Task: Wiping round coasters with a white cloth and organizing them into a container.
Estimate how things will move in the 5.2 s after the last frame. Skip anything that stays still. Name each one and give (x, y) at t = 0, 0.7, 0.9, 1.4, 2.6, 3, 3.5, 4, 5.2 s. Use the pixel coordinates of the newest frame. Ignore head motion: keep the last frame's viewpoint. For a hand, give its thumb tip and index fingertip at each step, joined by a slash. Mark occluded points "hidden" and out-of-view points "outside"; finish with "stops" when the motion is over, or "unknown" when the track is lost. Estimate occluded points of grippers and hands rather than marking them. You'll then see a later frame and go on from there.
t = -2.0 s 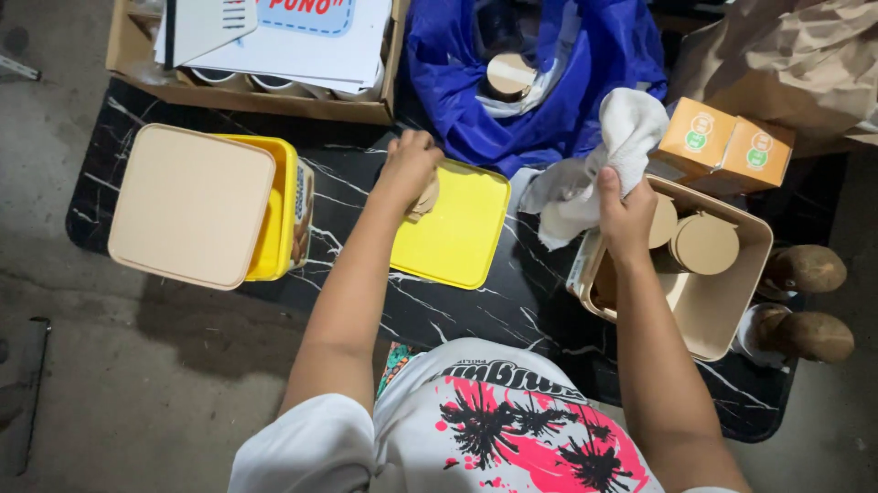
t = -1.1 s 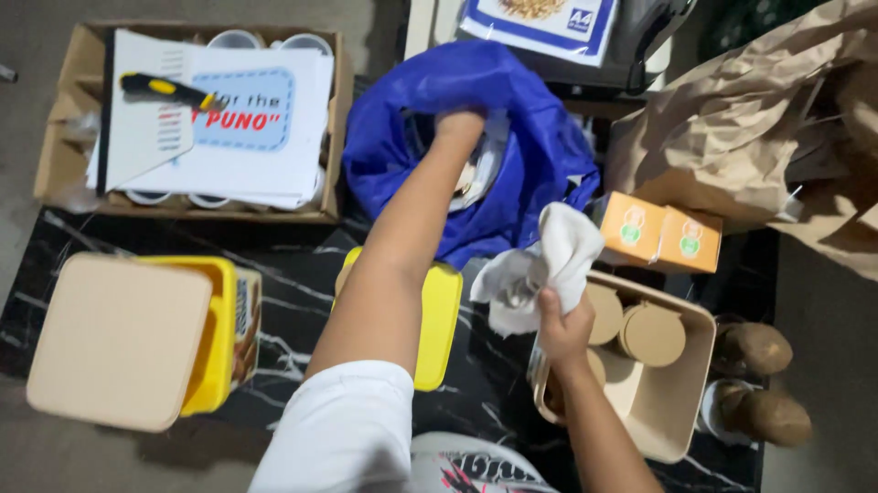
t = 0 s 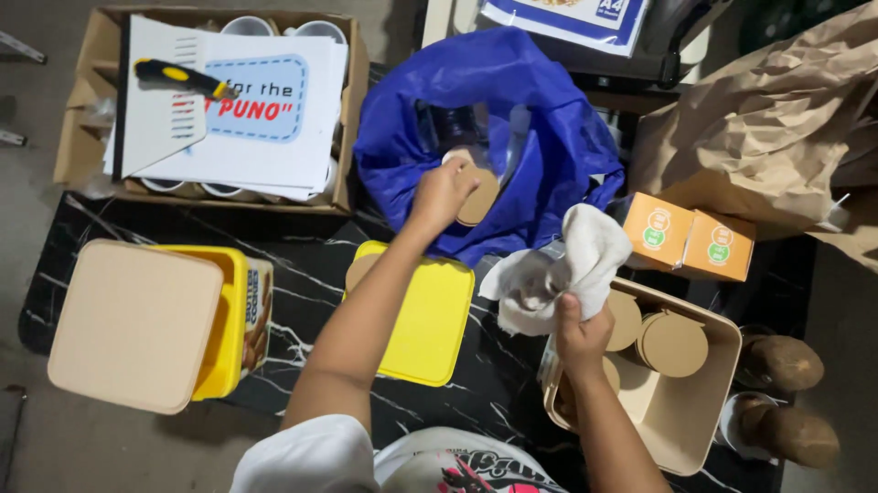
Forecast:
white cloth: (565, 270) (570, 248) (514, 210) (490, 216) (535, 247) (515, 269) (540, 259) (552, 223) (527, 241)
round tan coaster: (476, 196) (441, 219) hidden hidden (490, 254) (489, 255) (510, 269) (513, 282) hidden
round tan coaster: (475, 203) (458, 225) (448, 219) stops
left hand: (479, 180)/(467, 161) (436, 217)/(429, 214) (473, 244)/(465, 239) (495, 271)/(500, 253) (480, 233)/(488, 222) (469, 234)/(488, 221) (498, 271)/(513, 259) (513, 297)/(515, 282) (500, 270)/(496, 239)
right hand: (568, 297)/(569, 290) (570, 273)/(558, 254) (497, 249)/(506, 232) (495, 244)/(510, 220) (526, 256)/(519, 244) (555, 248)/(512, 230) (550, 224)/(543, 223) (561, 219)/(545, 213) (506, 250)/(502, 237)

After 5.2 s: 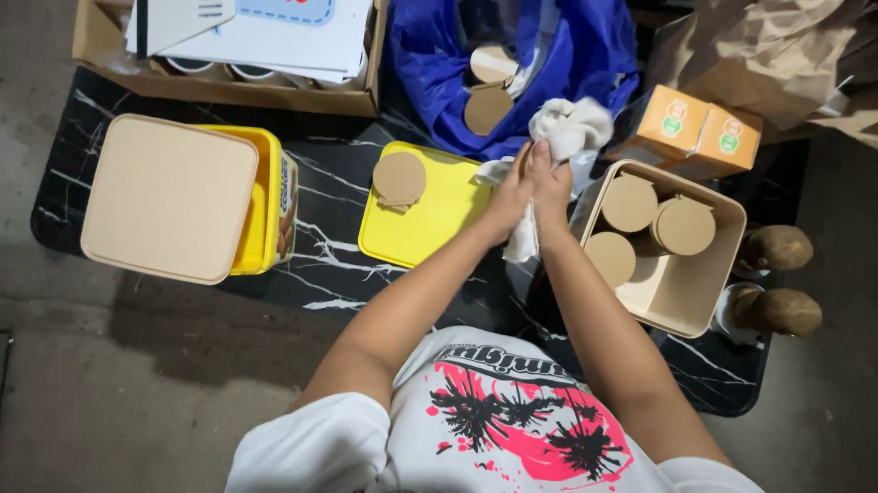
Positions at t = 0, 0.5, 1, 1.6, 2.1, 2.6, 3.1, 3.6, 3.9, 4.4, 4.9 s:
white cloth: (562, 140) (571, 164) (570, 165) (558, 119) (571, 97) (559, 99) (587, 117) (567, 159) (570, 169) (577, 166) (555, 178)
round tan coaster: (487, 111) (487, 111) (490, 108) hidden hidden hidden (556, 145) (552, 135) (569, 138) (561, 142) (551, 140)
left hand: (537, 166)/(528, 143) (425, 146)/(395, 120) (479, 118)/(467, 96) (526, 166)/(524, 144) (541, 166)/(544, 146) (538, 171)/(542, 154) (549, 164)/(543, 158) (537, 136)/(529, 150) (557, 129)/(548, 146) (545, 145)/(538, 158) (526, 135)/(522, 139)
right hand: (543, 147)/(536, 140) (616, 139)/(593, 127) (627, 146)/(590, 130) (554, 137)/(532, 148) (551, 136)/(566, 127) (555, 124)/(548, 123) (594, 118)/(576, 125) (583, 136)/(572, 125) (589, 139)/(568, 130) (601, 144)/(575, 130) (597, 144)/(556, 130)

